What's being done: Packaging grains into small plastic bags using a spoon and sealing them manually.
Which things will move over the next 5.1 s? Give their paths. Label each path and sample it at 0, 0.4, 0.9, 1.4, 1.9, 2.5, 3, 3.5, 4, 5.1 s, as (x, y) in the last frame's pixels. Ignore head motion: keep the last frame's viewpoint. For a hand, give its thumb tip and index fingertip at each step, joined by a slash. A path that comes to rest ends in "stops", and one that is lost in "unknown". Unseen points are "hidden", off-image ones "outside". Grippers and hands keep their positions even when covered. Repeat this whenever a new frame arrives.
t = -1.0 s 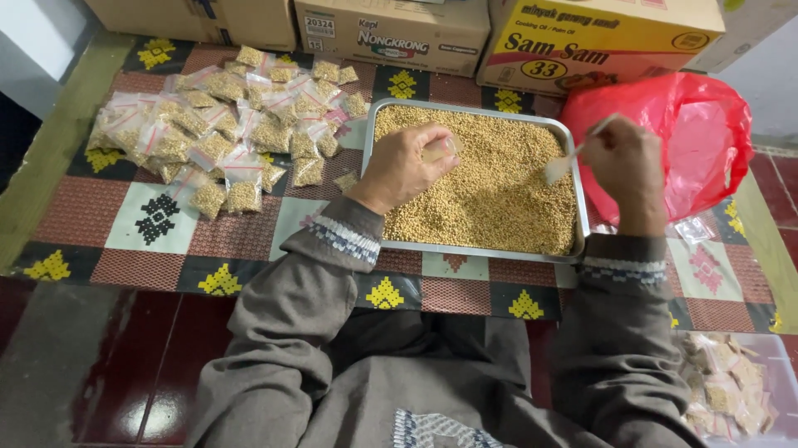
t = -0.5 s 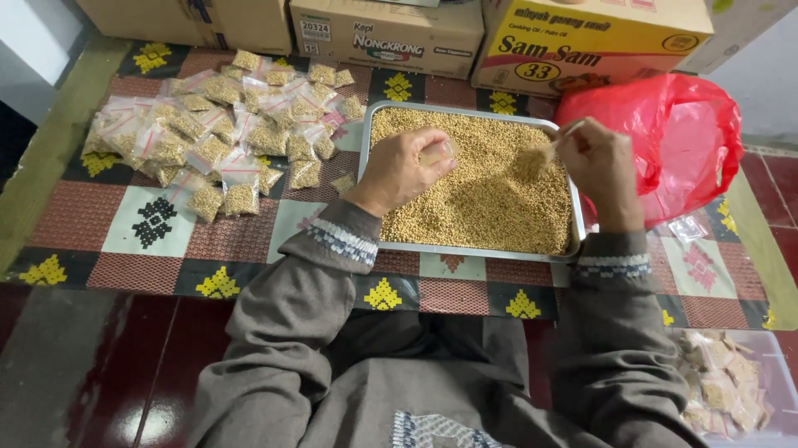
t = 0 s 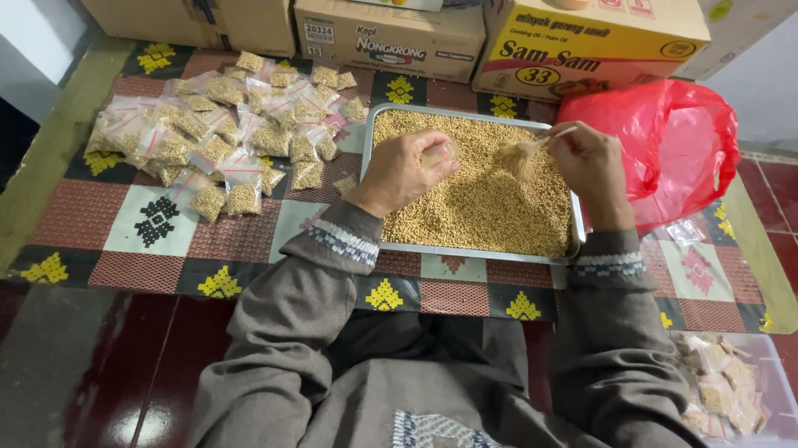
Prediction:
white plastic spoon: (541, 142) (547, 150) (529, 148) (527, 142) (521, 140) (472, 193) stops
small zip bag with grains: (436, 154) (435, 155) (445, 166) (450, 172) (448, 167) (459, 160) (471, 168) (475, 175) (473, 171) hidden
left hand: (450, 161)/(450, 151) (451, 160)/(450, 151) (451, 178)/(450, 163) (453, 184)/(449, 169) (455, 177)/(449, 168) (472, 169)/(459, 150) (467, 160)/(470, 162) (473, 166)/(476, 168) (482, 167)/(482, 161) (329, 114)/(327, 119)
right hand: (554, 141)/(548, 134) (560, 144)/(554, 140) (551, 138)/(542, 135) (555, 130)/(545, 125) (551, 133)/(548, 124) (479, 174)/(479, 166) (481, 168)/(480, 163) (475, 165)/(474, 170) (483, 157)/(481, 160) (636, 190)/(639, 184)

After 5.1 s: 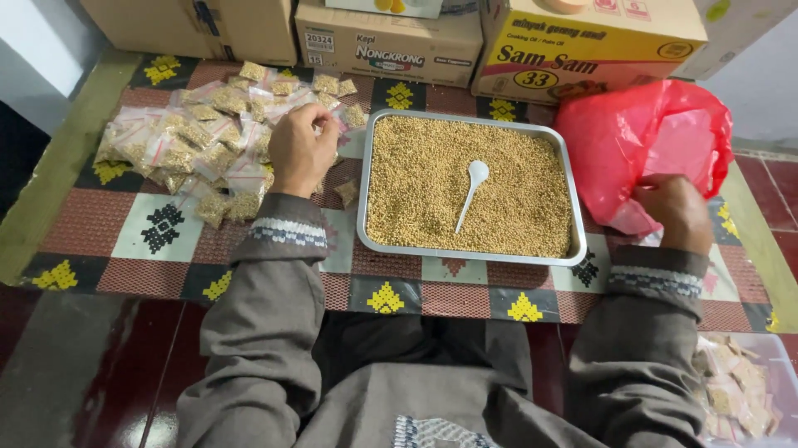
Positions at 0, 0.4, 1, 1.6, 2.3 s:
left hand: (332, 120)/(331, 125) (338, 119)/(338, 122) (348, 121)/(349, 121) (357, 126)/(356, 130) (468, 145)/(467, 142)
right hand: (636, 193)/(638, 187) (668, 161)/(663, 155) (723, 146)/(730, 139) (651, 168)/(651, 162) (571, 123)/(570, 123)

